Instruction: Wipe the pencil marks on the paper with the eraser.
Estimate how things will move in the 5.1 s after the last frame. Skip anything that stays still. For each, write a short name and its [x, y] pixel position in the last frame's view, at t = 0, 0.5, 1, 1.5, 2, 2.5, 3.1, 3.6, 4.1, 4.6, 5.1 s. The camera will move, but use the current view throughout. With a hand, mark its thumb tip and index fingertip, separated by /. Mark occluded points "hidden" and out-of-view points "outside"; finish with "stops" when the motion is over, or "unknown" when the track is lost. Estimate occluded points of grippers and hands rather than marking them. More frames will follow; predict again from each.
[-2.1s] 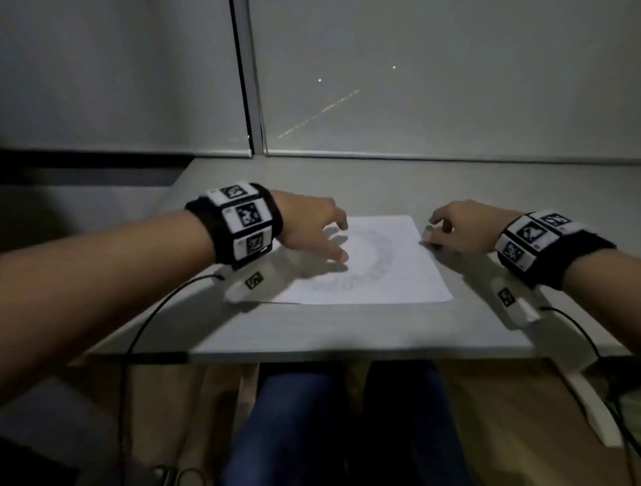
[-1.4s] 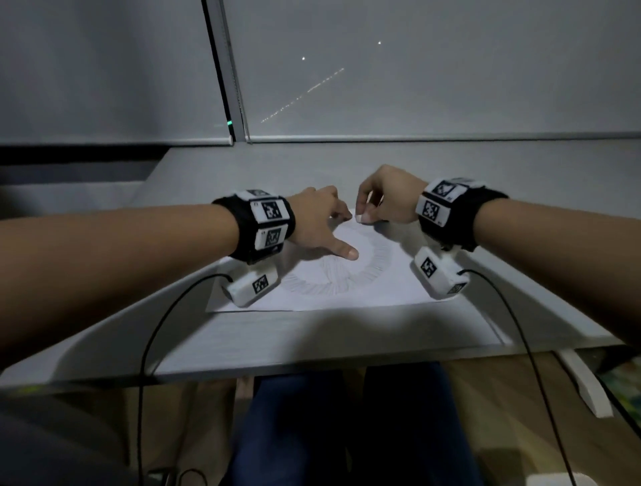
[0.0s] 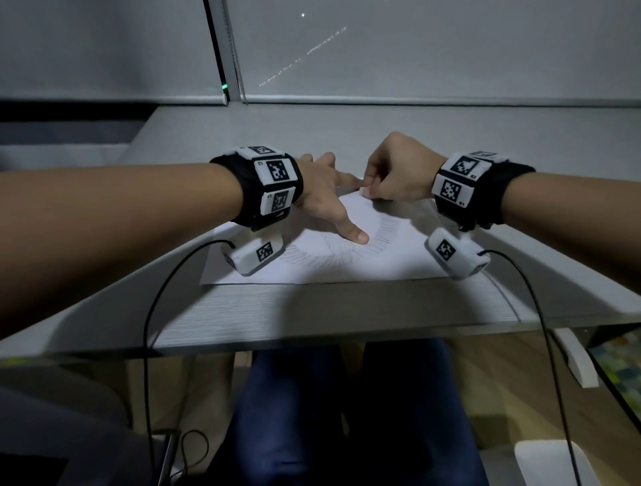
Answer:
white paper sheet with pencil marks: [337, 228] [338, 228] [338, 229] [334, 231] [331, 265] [333, 264] [335, 264] [335, 265] [335, 265] [336, 264] [307, 239]
small white eraser: [365, 191] [375, 186] [375, 189] [379, 187] [361, 187] [343, 197] [353, 185] [347, 200] [351, 207] [363, 196] [373, 189]
left hand: [371, 241]/[363, 185] [378, 242]/[369, 180] [373, 245]/[367, 180] [375, 236]/[354, 182] [355, 235]/[353, 177] [350, 235]/[350, 183] [353, 238]/[353, 171] [350, 238]/[347, 174] [352, 237]/[348, 171] [351, 237]/[347, 169] [337, 223]/[350, 179]
right hand: [366, 190]/[368, 191] [377, 184]/[379, 185] [376, 189]/[379, 191] [383, 185]/[386, 187] [361, 188]/[367, 183] [347, 194]/[349, 195] [356, 183]/[359, 186] [353, 196]/[355, 200] [354, 206]/[358, 208] [364, 194]/[370, 194] [373, 190]/[380, 188]

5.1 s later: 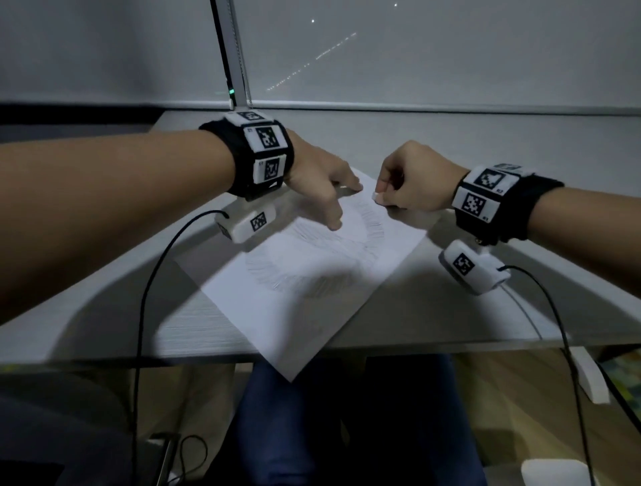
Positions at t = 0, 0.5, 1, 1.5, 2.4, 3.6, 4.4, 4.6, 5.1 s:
small white eraser: [377, 197] [352, 208] [352, 205] [360, 190] [369, 201] [357, 195] [360, 194] [358, 204] [373, 195]
left hand: [339, 232]/[353, 187] [353, 246]/[358, 196] [352, 249]/[357, 193] [349, 247]/[357, 181] [351, 252]/[370, 192] [354, 237]/[357, 186] [355, 236]/[362, 180] [353, 239]/[366, 184] [346, 240]/[371, 181]
right hand: [377, 198]/[384, 196] [359, 205]/[360, 207] [357, 201]/[360, 206] [363, 187]/[365, 189] [372, 200]/[375, 203] [364, 193]/[366, 196] [364, 192]/[368, 194] [363, 201]/[364, 203] [377, 194]/[380, 197]

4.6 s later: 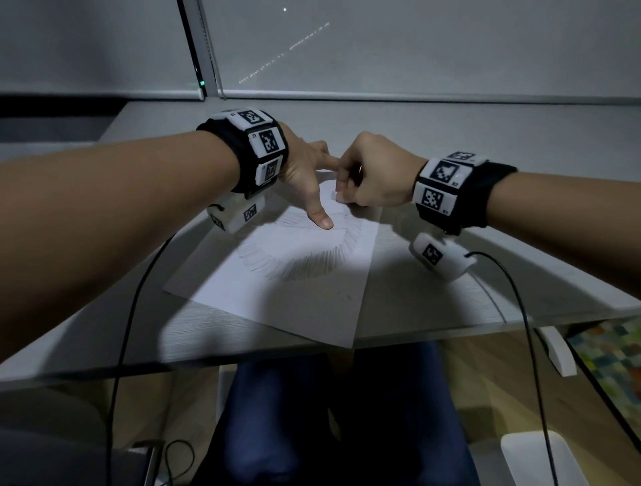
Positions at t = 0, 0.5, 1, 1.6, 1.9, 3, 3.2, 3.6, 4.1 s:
white paper sheet with pencil marks: [296, 238] [298, 237] [297, 238] [299, 238] [294, 208] [297, 205] stops
small white eraser: [339, 196] [353, 187] [348, 196] [346, 213] [347, 193] [346, 191] [344, 189] [352, 187] [349, 206]
left hand: [334, 231]/[345, 176] [327, 233]/[351, 173] [328, 235]/[351, 176] [329, 237]/[352, 187] [333, 216]/[339, 181] [334, 241]/[344, 173] [335, 241]/[344, 174] [337, 245]/[354, 178] [331, 241]/[354, 183]
right hand: [343, 193]/[344, 195] [358, 185]/[360, 188] [354, 192]/[356, 197] [355, 211]/[356, 213] [351, 193]/[354, 193] [353, 186]/[356, 190] [350, 185]/[354, 190] [356, 186]/[362, 188] [357, 202]/[361, 206]

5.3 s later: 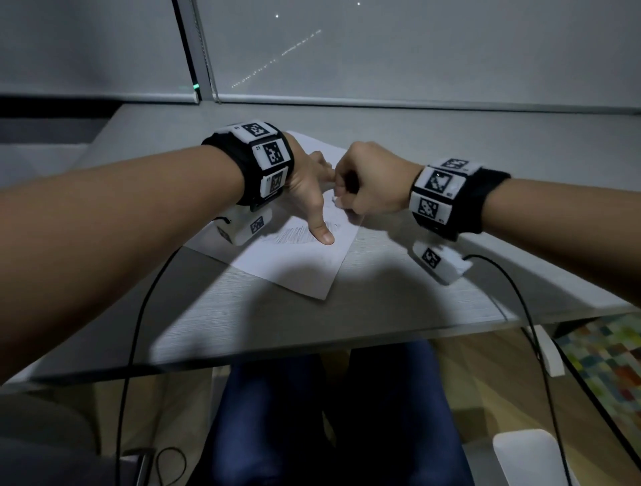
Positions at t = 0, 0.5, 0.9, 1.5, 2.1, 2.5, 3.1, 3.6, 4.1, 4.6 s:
white paper sheet with pencil marks: [294, 207] [294, 207] [298, 195] [307, 190] stops
small white eraser: [335, 200] [335, 203] [345, 185] [335, 196] [326, 208] [331, 212] [346, 195] [327, 220] [323, 213] [328, 201]
left hand: [335, 249]/[341, 189] [331, 248]/[345, 184] [333, 230]/[332, 171] [330, 244]/[331, 179] [326, 244]/[330, 186] [331, 250]/[337, 185] [337, 253]/[343, 185] [333, 250]/[336, 197] [328, 243]/[330, 190] [325, 245]/[332, 184]
right hand: [344, 197]/[347, 201] [342, 199]/[347, 203] [348, 182]/[354, 186] [340, 194]/[343, 198] [336, 203]/[343, 207] [339, 207]/[345, 210] [351, 193]/[357, 199] [338, 214]/[343, 217] [334, 207]/[340, 212] [337, 197]/[341, 201]

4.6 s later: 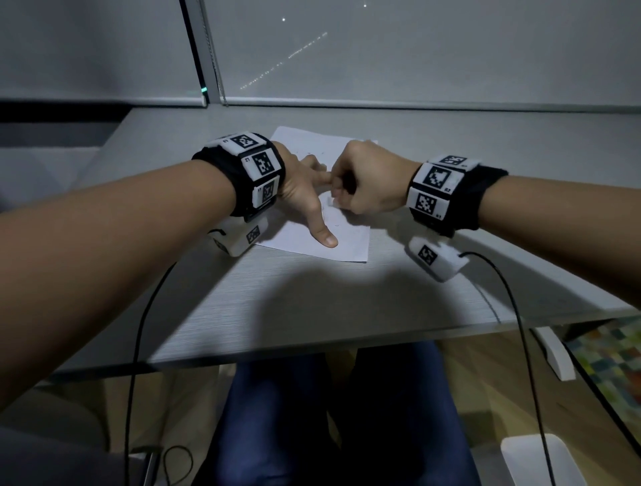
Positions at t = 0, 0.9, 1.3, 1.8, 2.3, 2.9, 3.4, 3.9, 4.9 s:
white paper sheet with pencil marks: [312, 191] [332, 189] [367, 200] [368, 203] [368, 203] [368, 205] [373, 202] [368, 207] [365, 207]
small white eraser: [334, 201] [358, 196] [318, 185] [312, 204] [310, 204] [306, 192] [329, 212] [325, 189] [309, 191]
left hand: [331, 245]/[337, 184] [302, 230]/[308, 171] [292, 237]/[300, 178] [290, 238]/[309, 178] [288, 237]/[309, 175] [288, 236]/[302, 176] [322, 226]/[304, 164] [323, 234]/[326, 173] [316, 231]/[316, 175]
right hand: [342, 197]/[346, 202] [364, 201]/[370, 195] [324, 183]/[327, 186] [314, 201]/[320, 201] [315, 203]/[320, 202] [313, 190]/[315, 192] [331, 209]/[334, 207] [331, 187]/[333, 192] [318, 187]/[320, 193]

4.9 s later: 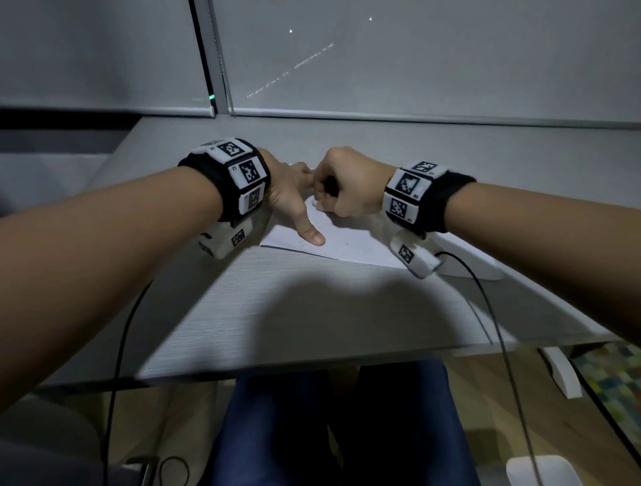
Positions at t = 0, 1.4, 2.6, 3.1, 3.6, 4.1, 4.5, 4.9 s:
white paper sheet with pencil marks: [371, 220] [372, 223] [377, 223] [386, 229] [383, 232] stops
small white eraser: [316, 203] [328, 220] [341, 232] [368, 214] [352, 207] [350, 209] [348, 213] [348, 217]
left hand: [321, 244]/[322, 187] [320, 245]/[330, 188] [320, 246]/[336, 184] [357, 258]/[351, 199] [352, 261]/[354, 194] [355, 266]/[356, 199] [352, 263]/[357, 200] [352, 260]/[355, 201]
right hand: [324, 200]/[326, 206] [331, 218]/[336, 219] [341, 230]/[347, 229] [368, 212]/[379, 210] [358, 207]/[363, 209] [356, 207]/[362, 211] [354, 211]/[360, 214] [358, 215]/[363, 217]

